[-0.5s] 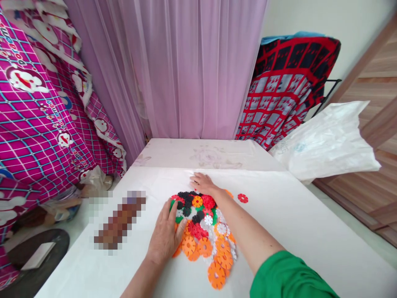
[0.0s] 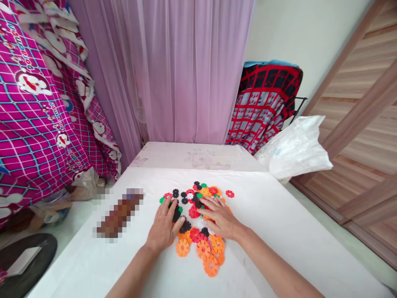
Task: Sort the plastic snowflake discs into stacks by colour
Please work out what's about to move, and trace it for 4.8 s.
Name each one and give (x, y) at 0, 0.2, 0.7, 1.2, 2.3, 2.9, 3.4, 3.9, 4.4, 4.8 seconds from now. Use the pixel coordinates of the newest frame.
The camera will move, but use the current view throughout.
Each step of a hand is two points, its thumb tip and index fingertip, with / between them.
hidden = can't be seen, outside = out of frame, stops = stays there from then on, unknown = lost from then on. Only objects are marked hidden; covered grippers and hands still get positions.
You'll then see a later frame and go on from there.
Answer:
pile of mixed-colour snowflake discs: (197, 222) (198, 220) (196, 208) (194, 204) (193, 202) (193, 201) (194, 203) stops
left hand: (181, 220)/(177, 200) (194, 267)/(193, 224) (193, 221)/(187, 200) (191, 236)/(187, 211) (192, 230)/(183, 208) (171, 202)/(163, 191) (182, 218)/(176, 204) (186, 236)/(188, 224) (180, 229)/(183, 218) (166, 221)/(170, 212)
right hand: (204, 223)/(196, 214) (213, 249)/(207, 224) (209, 203)/(206, 192) (211, 224)/(207, 210) (222, 204)/(226, 196) (197, 227)/(193, 216) (214, 211)/(210, 202) (218, 221)/(212, 216) (212, 224)/(206, 220) (211, 220)/(208, 217)

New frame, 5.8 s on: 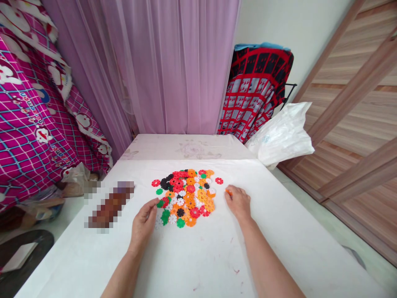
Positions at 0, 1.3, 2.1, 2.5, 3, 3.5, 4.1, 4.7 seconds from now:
orange snowflake disc: (202, 195) (202, 195) (202, 195) (202, 195) (203, 197) (203, 197) (231, 190) (231, 192)
right hand: (229, 193)/(227, 191) (231, 193)/(233, 190) (231, 194)/(229, 191) (230, 194)/(229, 191) (200, 197)/(200, 193) (200, 198)/(200, 195) (231, 192)/(233, 187) (228, 192)/(229, 187)

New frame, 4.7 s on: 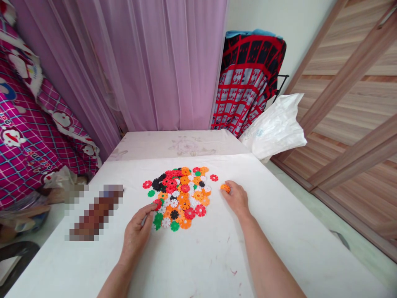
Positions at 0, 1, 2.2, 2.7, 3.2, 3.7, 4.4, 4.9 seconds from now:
orange snowflake disc: (198, 196) (198, 196) (225, 187) (225, 188) (224, 181) (220, 182) (223, 183) (223, 183)
left hand: (152, 212)/(156, 208) (153, 212)/(156, 208) (145, 200)/(147, 195) (145, 198)/(147, 193) (145, 198)/(147, 194) (145, 197)/(147, 193) (144, 198)/(149, 194) (169, 211)/(167, 197)
right hand: (223, 189)/(224, 184) (204, 195)/(202, 194) (225, 189)/(225, 185) (225, 190)/(225, 183) (222, 184)/(223, 178) (217, 181)/(216, 177) (201, 192)/(196, 189) (202, 203)/(196, 201)

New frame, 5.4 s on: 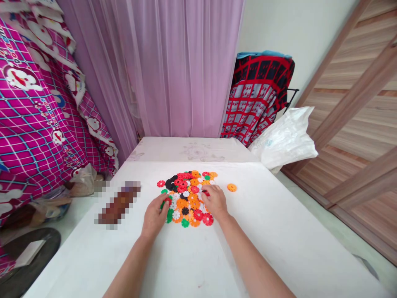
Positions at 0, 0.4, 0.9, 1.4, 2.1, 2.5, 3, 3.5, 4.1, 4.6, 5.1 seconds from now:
red snowflake disc: (195, 190) (195, 189) (240, 185) (232, 186) (232, 186) (232, 187) (232, 187) (232, 187) (232, 187) (232, 186) (241, 187)
red snowflake disc: hidden hidden (206, 193) (206, 193) (206, 193) (206, 193) (208, 194) (226, 188) (244, 196) stops
right hand: (203, 193)/(200, 191) (193, 192)/(193, 187) (238, 187)/(241, 182) (231, 188)/(233, 182) (230, 189)/(231, 183) (231, 188)/(228, 187) (208, 195)/(207, 192) (224, 190)/(226, 188) (243, 195)/(242, 196) (232, 190)/(232, 186) (240, 191)/(241, 186)

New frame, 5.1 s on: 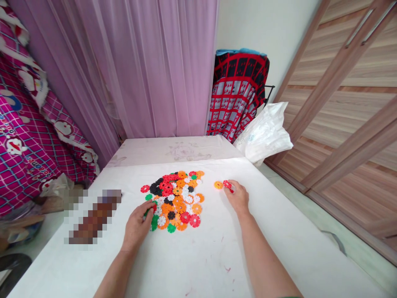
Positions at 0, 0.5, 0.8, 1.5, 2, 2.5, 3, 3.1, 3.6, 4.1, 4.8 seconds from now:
red snowflake disc: (227, 184) (230, 192) (228, 193) (222, 193) (214, 193) stops
orange snowflake disc: hidden hidden (197, 209) (197, 209) (199, 204) (218, 184) stops
right hand: (227, 188)/(228, 183) (230, 194)/(230, 189) (228, 195)/(228, 191) (206, 203)/(205, 205) (199, 204)/(200, 201) (220, 186)/(220, 184) (219, 186)/(219, 185) (219, 186)/(219, 184) (219, 188)/(218, 186) (219, 188)/(218, 185) (202, 202)/(199, 197)

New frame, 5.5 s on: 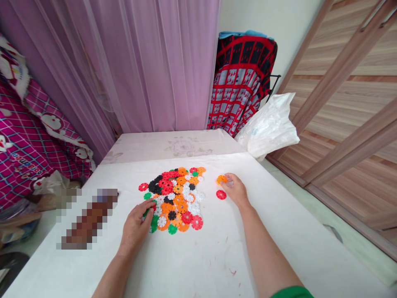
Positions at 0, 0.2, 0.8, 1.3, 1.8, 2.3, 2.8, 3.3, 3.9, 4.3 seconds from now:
red snowflake disc: (221, 195) (221, 195) (221, 195) (221, 195) (221, 195) (221, 195) (221, 195) (240, 197) (240, 196) (237, 200)
right hand: (223, 183)/(224, 177) (223, 184)/(224, 177) (224, 183)/(223, 179) (205, 199)/(201, 196) unknown

